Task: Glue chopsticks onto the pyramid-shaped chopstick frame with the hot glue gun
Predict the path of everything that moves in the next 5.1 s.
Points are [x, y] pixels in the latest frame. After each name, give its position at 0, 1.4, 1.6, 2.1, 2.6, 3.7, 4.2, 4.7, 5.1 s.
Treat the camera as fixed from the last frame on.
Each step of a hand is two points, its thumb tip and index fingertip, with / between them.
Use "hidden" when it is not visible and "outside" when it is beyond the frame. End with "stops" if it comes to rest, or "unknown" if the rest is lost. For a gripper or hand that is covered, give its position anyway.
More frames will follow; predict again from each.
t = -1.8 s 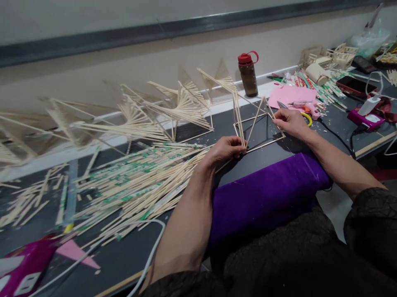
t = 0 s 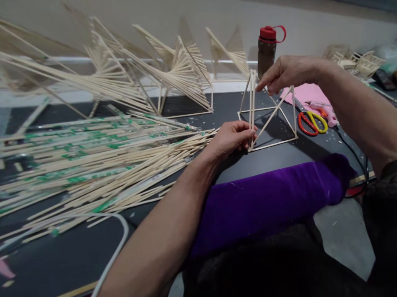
bare wooden chopstick: hidden hidden hidden [194, 176] [194, 176] [194, 176] [190, 180] [198, 178] [235, 154]
left hand: [258, 133]/[258, 132] [252, 126]/[249, 122] [246, 114]/[243, 109] [285, 145]/[276, 145] [275, 143]/[271, 151] [335, 259]/[327, 270] [321, 246]/[323, 248] [307, 229]/[288, 229] [321, 245]/[314, 238]
right hand: [273, 93]/[258, 89] [375, 63]/[387, 62] [334, 100]/[351, 118] [290, 103]/[286, 122] [282, 132]/[280, 140] [269, 160]/[271, 164] [238, 157]/[229, 159] [242, 157]/[239, 157] [269, 141]/[270, 144]

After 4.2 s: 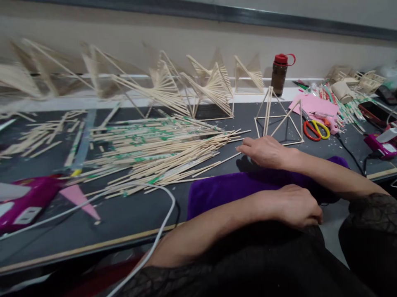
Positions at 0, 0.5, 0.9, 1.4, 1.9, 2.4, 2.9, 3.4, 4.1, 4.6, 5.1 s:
bare wooden chopstick: [217, 164] [221, 164] [252, 145] [249, 138] [266, 106] [262, 122] [280, 145] [284, 158] [289, 173] [288, 183] [290, 182]
left hand: [316, 227]/[318, 231] [304, 209]/[289, 211] [316, 224]/[310, 221] [219, 159]/[216, 148] [207, 149]/[207, 147] [264, 113]/[265, 117] [286, 140]/[284, 146] [292, 148]/[291, 155] [301, 169]/[300, 176] [303, 183]/[304, 190] [305, 183]/[301, 190]
right hand: [251, 152]/[243, 154] [254, 153]/[251, 154] [277, 139]/[277, 143] [277, 136]/[276, 141] [291, 121]/[290, 127] [279, 137]/[280, 145] [271, 118]/[273, 118] [282, 116]/[279, 125] [295, 139]/[291, 144] [306, 153]/[316, 165] [301, 164]/[298, 162]

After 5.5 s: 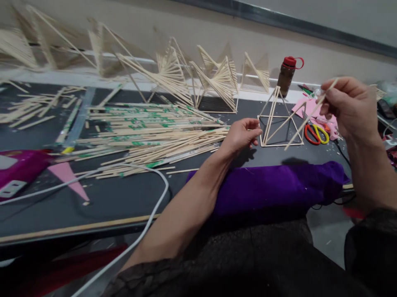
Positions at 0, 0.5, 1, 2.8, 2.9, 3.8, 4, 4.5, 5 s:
bare wooden chopstick: [311, 115] [276, 110] [272, 113] [272, 117] stops
left hand: [261, 131]/[262, 124] [266, 139]/[268, 131] [267, 142]/[269, 137] stops
right hand: [321, 92]/[323, 89] [283, 87]/[283, 79] [277, 94]/[277, 92] unknown

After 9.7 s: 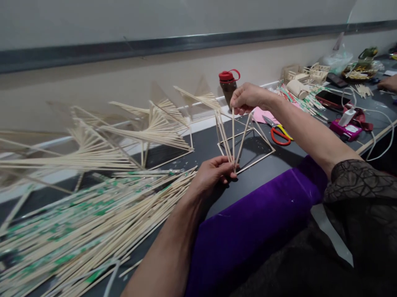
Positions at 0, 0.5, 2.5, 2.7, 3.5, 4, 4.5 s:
bare wooden chopstick: [234, 139] [230, 176] [236, 187] [236, 188] [217, 177] [221, 174] [223, 174]
light pink hot glue gun: hidden [300, 120] [291, 119] [294, 109] [264, 111] [258, 123] [257, 126]
left hand: [239, 165]/[237, 164] [229, 155]/[226, 157] [248, 168]/[246, 166] [248, 168]/[246, 166] [220, 161]/[224, 159] [214, 160]/[225, 159] [219, 157]/[227, 159]
right hand: [234, 107]/[234, 108] [234, 131]/[236, 134] [300, 127]/[302, 124] [301, 113]/[304, 116] [263, 126]/[261, 129] [257, 128]/[258, 138] [256, 130]/[261, 142]

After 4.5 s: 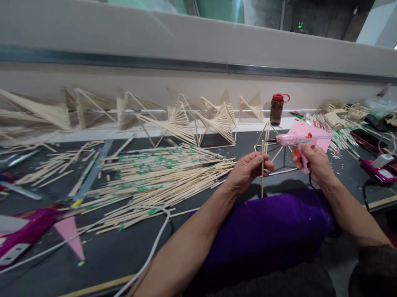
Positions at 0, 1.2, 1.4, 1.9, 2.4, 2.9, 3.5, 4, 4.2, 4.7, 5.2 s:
bare wooden chopstick: [262, 169] [262, 169] [262, 169] [262, 170] [261, 169] [256, 155] [223, 138] stops
light pink hot glue gun: [297, 142] [296, 142] [296, 142] [296, 142] [295, 144] [296, 143] [288, 150] stops
left hand: [265, 155]/[267, 159] [265, 156]/[267, 159] [265, 157]/[267, 159] [264, 156]/[267, 159] [264, 156]/[266, 158] [257, 147]/[257, 149] [212, 127]/[214, 122] stops
right hand: [302, 144]/[298, 154] [299, 145]/[296, 156] [300, 145]/[296, 156] [299, 145]/[295, 156] [297, 146]/[292, 159] [300, 146]/[294, 156] [293, 153]/[290, 164] [290, 155]/[289, 167] [289, 155]/[289, 168] [290, 155]/[293, 169] [287, 156]/[296, 171]

